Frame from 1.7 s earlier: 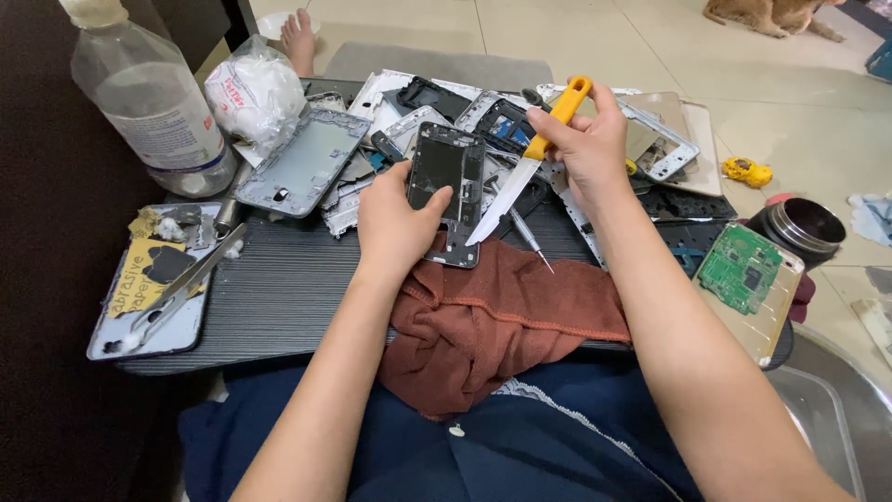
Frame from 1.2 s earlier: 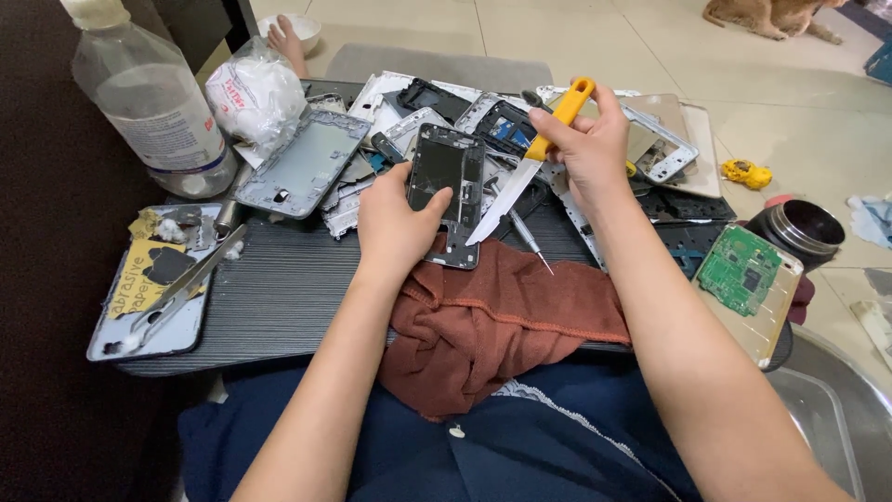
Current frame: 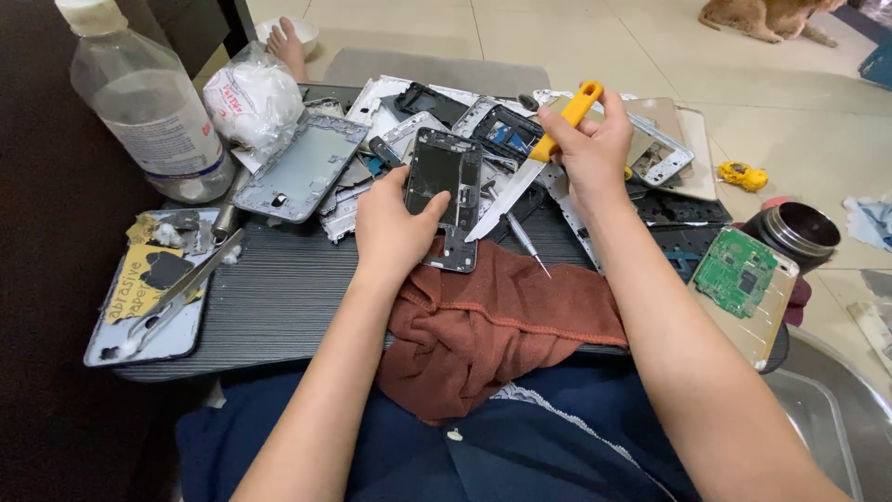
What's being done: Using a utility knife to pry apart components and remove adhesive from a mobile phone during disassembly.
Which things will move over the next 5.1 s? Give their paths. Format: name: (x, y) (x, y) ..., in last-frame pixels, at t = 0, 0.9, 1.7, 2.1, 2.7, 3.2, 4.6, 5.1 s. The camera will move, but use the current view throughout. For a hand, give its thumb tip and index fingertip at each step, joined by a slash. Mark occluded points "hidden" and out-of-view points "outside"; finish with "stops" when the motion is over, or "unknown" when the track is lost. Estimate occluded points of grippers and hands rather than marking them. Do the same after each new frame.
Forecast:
yellow-handled knife: (538, 158) (536, 161) (537, 160) (538, 160) (540, 160) (545, 162) (572, 148) (523, 167)
right hand: (549, 115)/(576, 86) (546, 118)/(575, 86) (551, 117)/(581, 86) (552, 115)/(584, 85) (553, 115)/(586, 86) (557, 113)/(587, 85) (622, 97)/(625, 98) (545, 113)/(563, 99)

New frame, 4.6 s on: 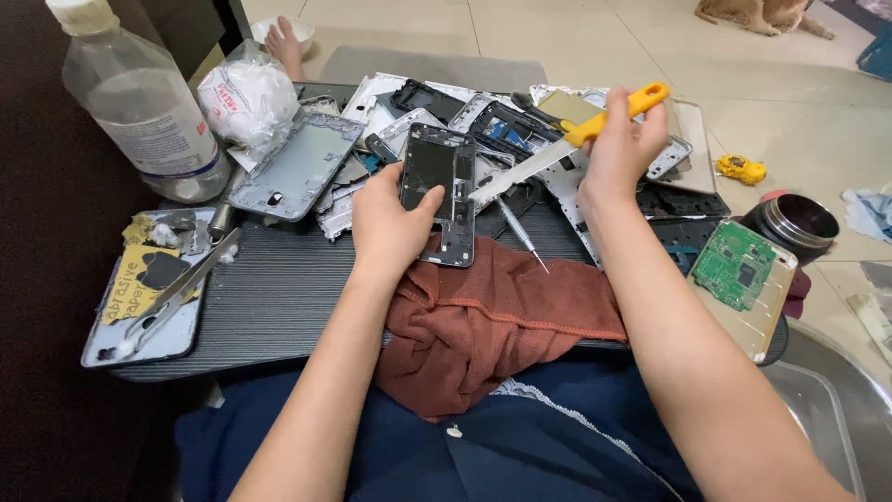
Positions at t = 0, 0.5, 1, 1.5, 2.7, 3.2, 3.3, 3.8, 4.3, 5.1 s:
yellow-handled knife: (569, 142) (519, 162) (539, 161) (536, 158) (536, 158) (541, 154) (539, 158) (537, 159) (531, 162) (539, 152)
right hand: (619, 90)/(622, 91) (541, 107)/(559, 93) (558, 105)/(574, 87) (553, 96)/(567, 82) (550, 101)/(568, 85) (563, 99)/(577, 90) (556, 100)/(569, 90) (551, 101)/(561, 94) (539, 99)/(554, 95) (555, 95)/(566, 94)

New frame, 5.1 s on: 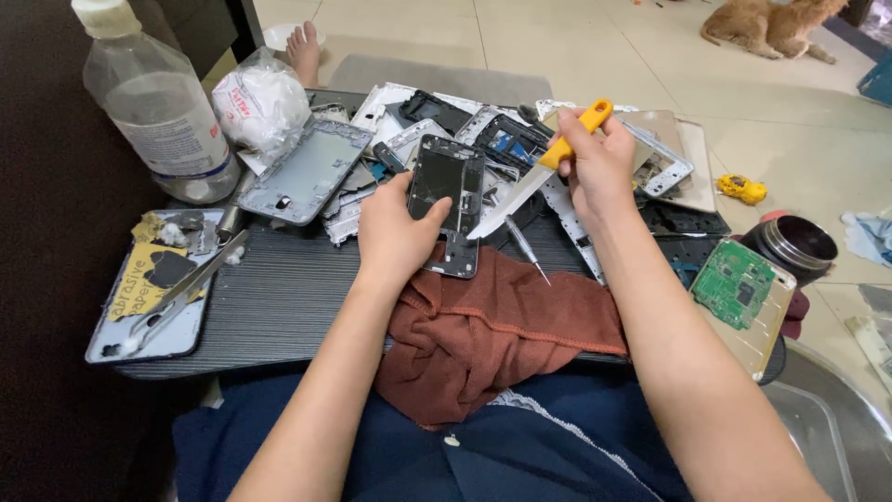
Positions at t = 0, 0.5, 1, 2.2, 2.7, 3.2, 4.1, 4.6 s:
right hand: (563, 111)/(573, 110) (544, 116)/(558, 116) (543, 116)/(557, 116) (543, 116)/(555, 116) (550, 113)/(561, 112) (553, 110)/(563, 111) (550, 113)/(561, 113) (557, 111)/(565, 111)

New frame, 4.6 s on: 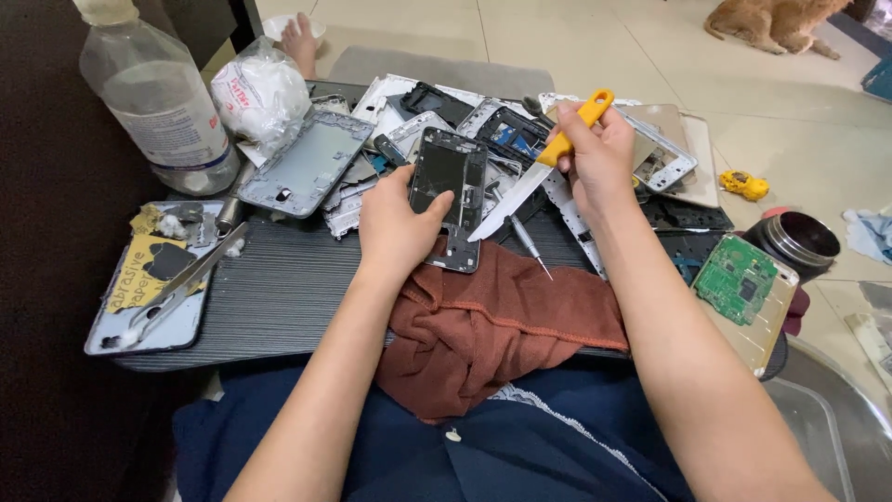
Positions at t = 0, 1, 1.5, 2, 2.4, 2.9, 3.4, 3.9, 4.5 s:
right hand: (562, 103)/(570, 104) (564, 101)/(570, 105) (563, 104)/(570, 106) (559, 105)/(568, 107) (558, 105)/(566, 107) (558, 104)/(566, 106) (553, 105)/(563, 106) (539, 111)/(552, 111) (549, 106)/(559, 106)

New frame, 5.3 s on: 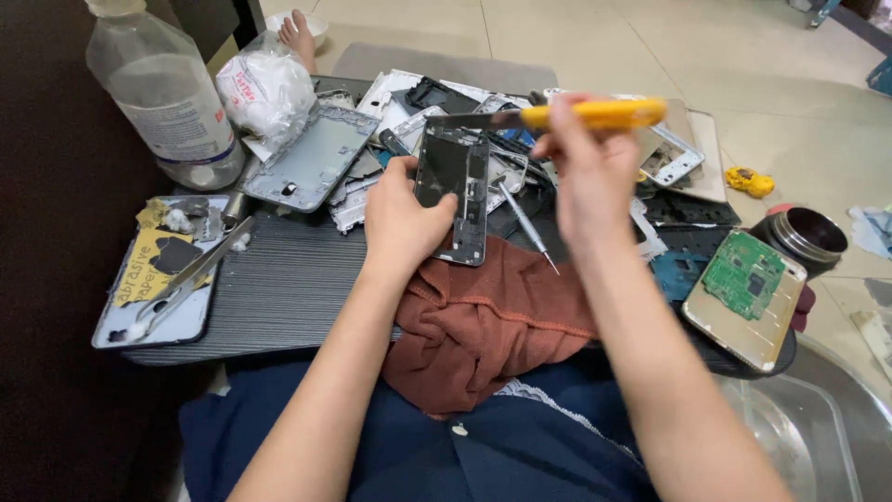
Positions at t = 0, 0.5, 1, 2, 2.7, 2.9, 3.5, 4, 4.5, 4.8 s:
yellow-handled knife: (530, 119) (459, 187) (463, 191) (461, 197) (461, 192) (457, 199) (458, 196) (465, 196) stops
right hand: (561, 107)/(564, 95) (445, 199)/(449, 199) (452, 202)/(453, 203) (449, 207)/(447, 212) (449, 204)/(448, 209) (439, 214)/(441, 217) (444, 213)/(445, 218) (450, 209)/(451, 212) (457, 203)/(456, 208) (457, 206)/(456, 209)

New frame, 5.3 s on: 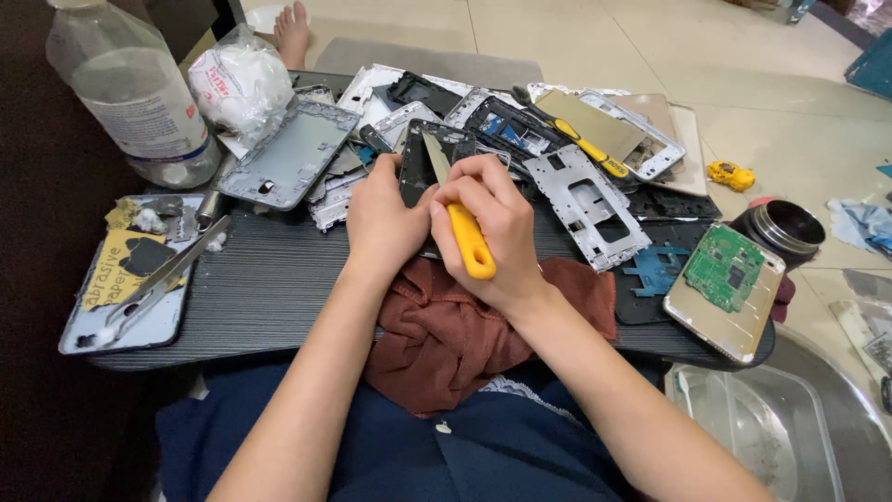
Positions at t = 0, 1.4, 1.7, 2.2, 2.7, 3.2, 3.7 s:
right hand: (432, 205)/(434, 208) (446, 194)/(443, 199) (447, 191)/(443, 193) stops

